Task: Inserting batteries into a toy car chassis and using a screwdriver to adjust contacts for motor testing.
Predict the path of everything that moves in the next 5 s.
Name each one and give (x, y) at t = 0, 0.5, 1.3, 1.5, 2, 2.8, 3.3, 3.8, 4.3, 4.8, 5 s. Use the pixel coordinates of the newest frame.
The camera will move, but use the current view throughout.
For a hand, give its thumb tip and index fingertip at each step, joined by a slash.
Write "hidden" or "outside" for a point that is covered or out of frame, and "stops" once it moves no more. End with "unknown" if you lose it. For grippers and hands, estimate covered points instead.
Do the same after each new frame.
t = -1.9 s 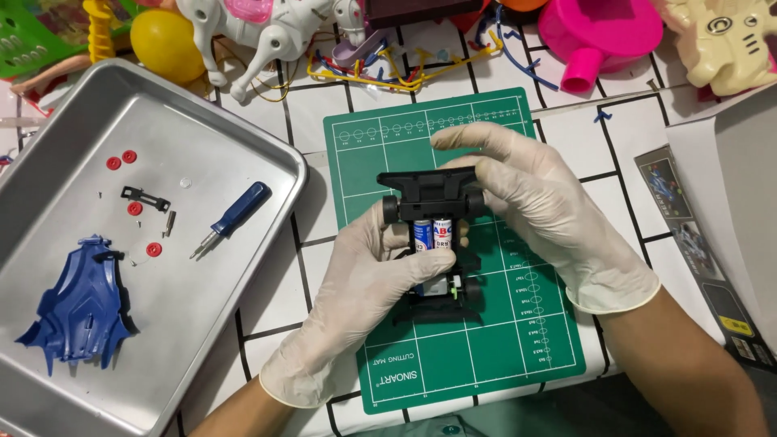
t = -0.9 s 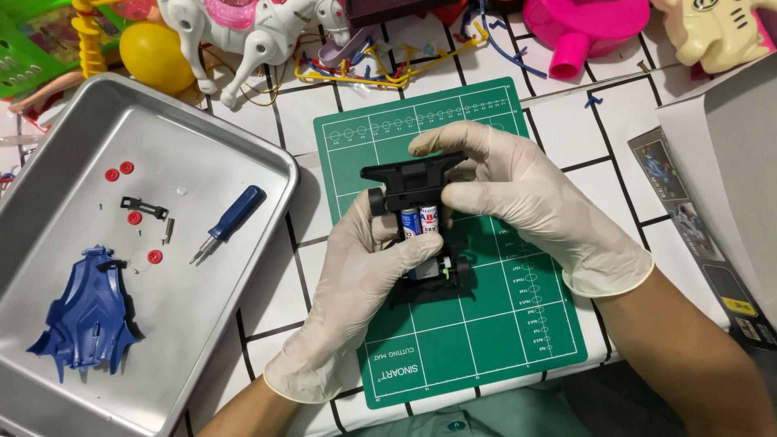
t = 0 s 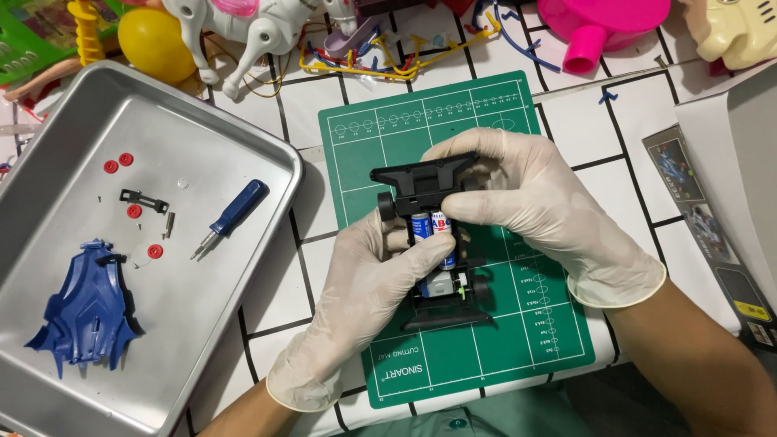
black toy car chassis with batteries: (435, 239) (436, 240) (380, 212) (383, 213) (381, 213) (384, 211) (354, 204) (378, 209) (379, 209) (369, 204) (376, 205)
small blue and silver motor: (437, 284) (440, 285) (395, 253) (397, 254) (390, 253) (387, 255) (379, 235) (381, 255) (382, 253) (379, 245) (386, 248)
left hand: (450, 242)/(446, 217) (454, 245)/(449, 221) (395, 196)/(394, 183) (395, 197)/(391, 166) (392, 197)/(388, 176) (396, 199)/(385, 186) (363, 186)/(358, 180) (389, 198)/(377, 180) (386, 199)/(379, 178) (373, 192)/(370, 172) (383, 196)/(374, 177)
right hand: (444, 206)/(426, 161) (440, 215)/(424, 166) (412, 277)/(401, 227) (407, 258)/(404, 231) (403, 252)/(399, 228) (404, 256)/(401, 234) (410, 222)/(383, 210) (402, 253)/(394, 235) (400, 253)/(396, 229) (401, 244)/(392, 223) (407, 256)/(398, 223)

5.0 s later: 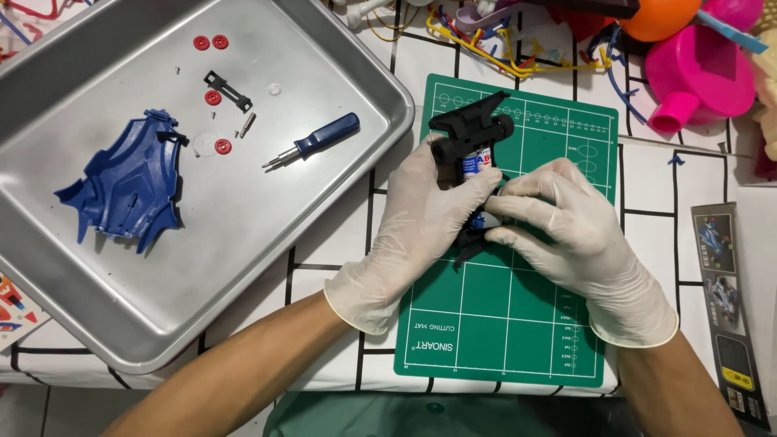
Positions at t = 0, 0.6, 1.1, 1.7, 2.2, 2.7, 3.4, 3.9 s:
black toy car chassis with batteries: (476, 178) (481, 176) (490, 170) (497, 179) (499, 185) stops
small blue and silver motor: (483, 220) (493, 214) (565, 166) hidden hidden hidden (568, 171) hidden
left hand: (494, 171)/(479, 152) (501, 173)/(481, 146) (516, 168)/(500, 149) (524, 176)/(507, 148) (521, 178)/(510, 161) stops
right hand: (483, 237)/(491, 202) (489, 210)/(499, 196) (567, 172)/(568, 154) (512, 250)/(517, 207) (504, 239)/(497, 223) (504, 236)/(496, 227) (531, 240)/(536, 199) (501, 248)/(505, 230)

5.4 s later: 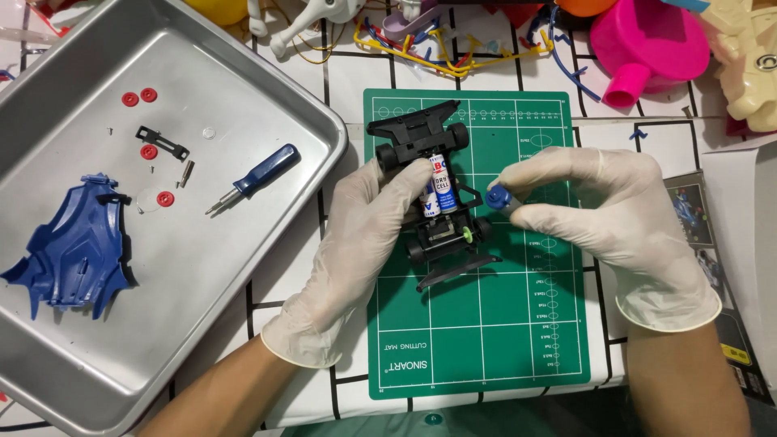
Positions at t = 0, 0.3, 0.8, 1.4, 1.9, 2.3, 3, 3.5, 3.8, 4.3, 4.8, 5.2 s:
black toy car chassis with batteries: (437, 193) (440, 196) (445, 198) (446, 196) (445, 197) (449, 197) stops
small blue and silver motor: (500, 198) (462, 239) (505, 228) (486, 216) (484, 214) (493, 193) (481, 202) (483, 205) (477, 205) (466, 232) (453, 236) (455, 231)
left hand: (429, 168)/(436, 176) (434, 173)/(441, 188) (460, 195)/(458, 174) (473, 221)/(458, 163) (476, 221)/(457, 165) (472, 217)/(459, 162) (476, 221)/(464, 169) (476, 225)/(463, 171) (473, 222)/(459, 168) (428, 160)/(437, 189) (439, 164)/(450, 183) (456, 195)/(460, 169)
right hand: (511, 219)/(506, 182) (465, 248)/(467, 227) (510, 236)/(502, 208) (495, 227)/(488, 207) (496, 226)/(496, 205) (502, 215)/(514, 186) (491, 219)/(503, 193) (493, 224)/(505, 201) (490, 225)/(496, 198) (476, 242)/(477, 221) (463, 243)/(455, 232) (464, 240)/(463, 228)

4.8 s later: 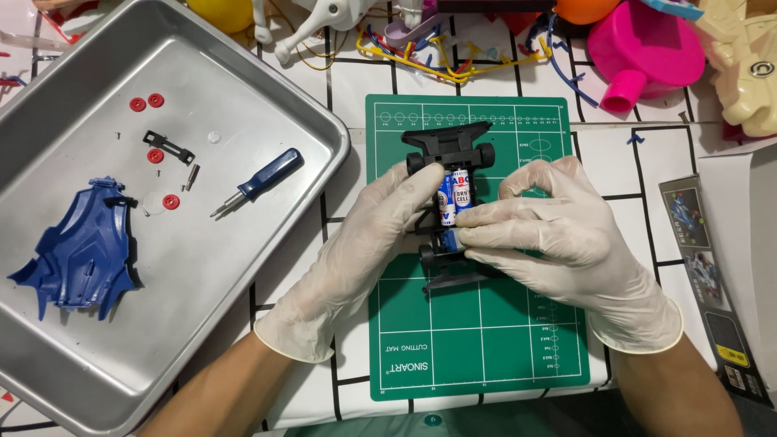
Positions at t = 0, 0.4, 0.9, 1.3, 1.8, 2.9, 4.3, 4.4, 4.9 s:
black toy car chassis with batteries: (454, 204) (452, 202) (456, 203) (457, 206) (453, 205) (452, 200) (469, 185) (470, 186) (467, 196)
small blue and silver motor: (454, 239) (456, 234) hidden hidden hidden (459, 230) (467, 221) stops
left hand: (440, 168)/(450, 186) (457, 199)/(460, 172) (467, 240)/(459, 172) (466, 242)/(462, 174) (471, 243)/(451, 174) (469, 240)/(443, 164) (476, 238)/(469, 155) (477, 237)/(470, 156) (478, 230)/(470, 165)
right hand: (464, 245)/(456, 235) (465, 243)/(463, 231) (468, 242)/(464, 235) (467, 237)/(461, 240) (473, 241)/(459, 238) (470, 233)/(482, 132) (483, 233)/(483, 166) (480, 232)/(483, 166) (474, 234)/(472, 155)

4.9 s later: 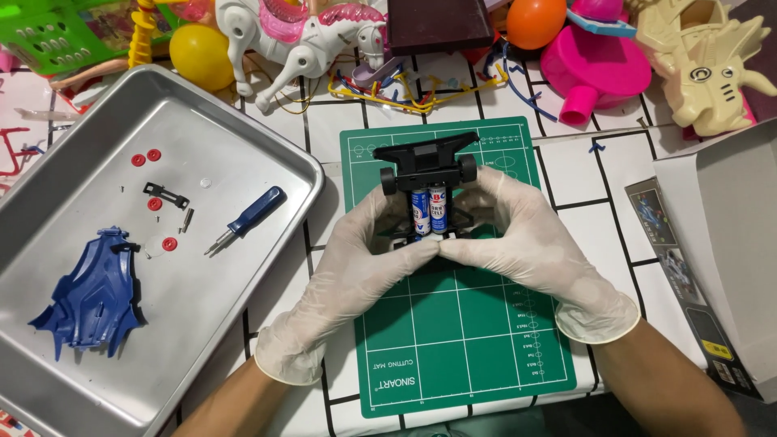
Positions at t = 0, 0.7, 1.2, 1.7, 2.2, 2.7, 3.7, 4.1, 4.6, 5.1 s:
black toy car chassis with batteries: (429, 214) (445, 241) (445, 245) (445, 244) (442, 246) (425, 250) (428, 258) stops
small blue and silver motor: (429, 239) (443, 274) (445, 277) (446, 279) (443, 279) (421, 282) (421, 292) stops
left hand: (436, 244)/(429, 186) (429, 232)/(451, 214) (440, 240)/(453, 218) (446, 249)/(449, 217) (444, 250)/(444, 211) (412, 216)/(421, 215) (422, 222)/(412, 224) stops
right hand: (438, 248)/(433, 176) (467, 202)/(459, 166) (458, 209)/(453, 163) (453, 202)/(453, 171) (448, 204)/(454, 173) (443, 215)/(440, 178) (443, 212)/(420, 191) (444, 212)/(424, 186) (447, 208)/(422, 178) (445, 206)/(424, 177)

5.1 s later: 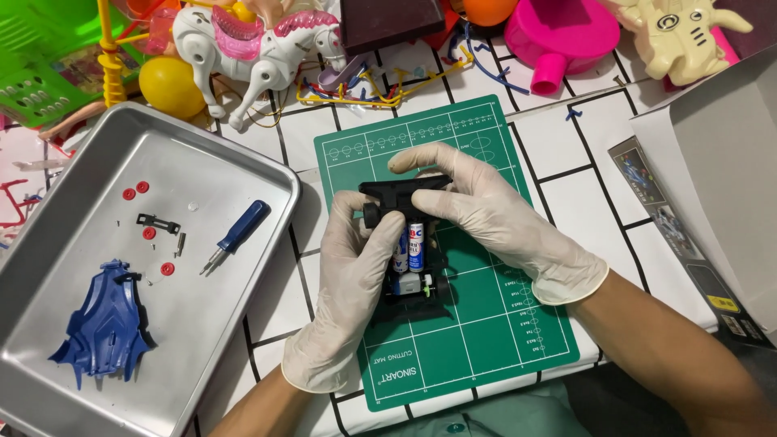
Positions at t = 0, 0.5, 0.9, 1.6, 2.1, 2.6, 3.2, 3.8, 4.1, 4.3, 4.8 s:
black toy car chassis with batteries: (409, 248) (402, 241) (407, 242) (404, 249) (402, 242) (406, 233) (410, 236) (410, 236) (418, 234) stops
small blue and silver motor: (407, 283) (402, 274) (409, 277) (409, 284) (403, 275) (407, 265) (412, 269) (413, 267) (420, 267) stops
left hand: (398, 218)/(385, 215) (388, 215)/(374, 211) (392, 219)/(378, 216) (381, 219)/(380, 222) (387, 213)/(393, 207) (418, 225)/(400, 199) (423, 225)/(401, 196) (423, 223)/(398, 192) (437, 240)/(417, 211) (435, 240)/(419, 217) (422, 242)/(422, 211)
right hand: (413, 196)/(392, 171) (416, 218)/(401, 174) (414, 216)/(405, 178) (412, 219)/(404, 185) (407, 219)/(404, 177) (415, 203)/(409, 167) (415, 210)/(412, 169) (407, 214)/(406, 173) (410, 212)/(414, 164) (405, 214)/(409, 164) (427, 197)/(420, 178)

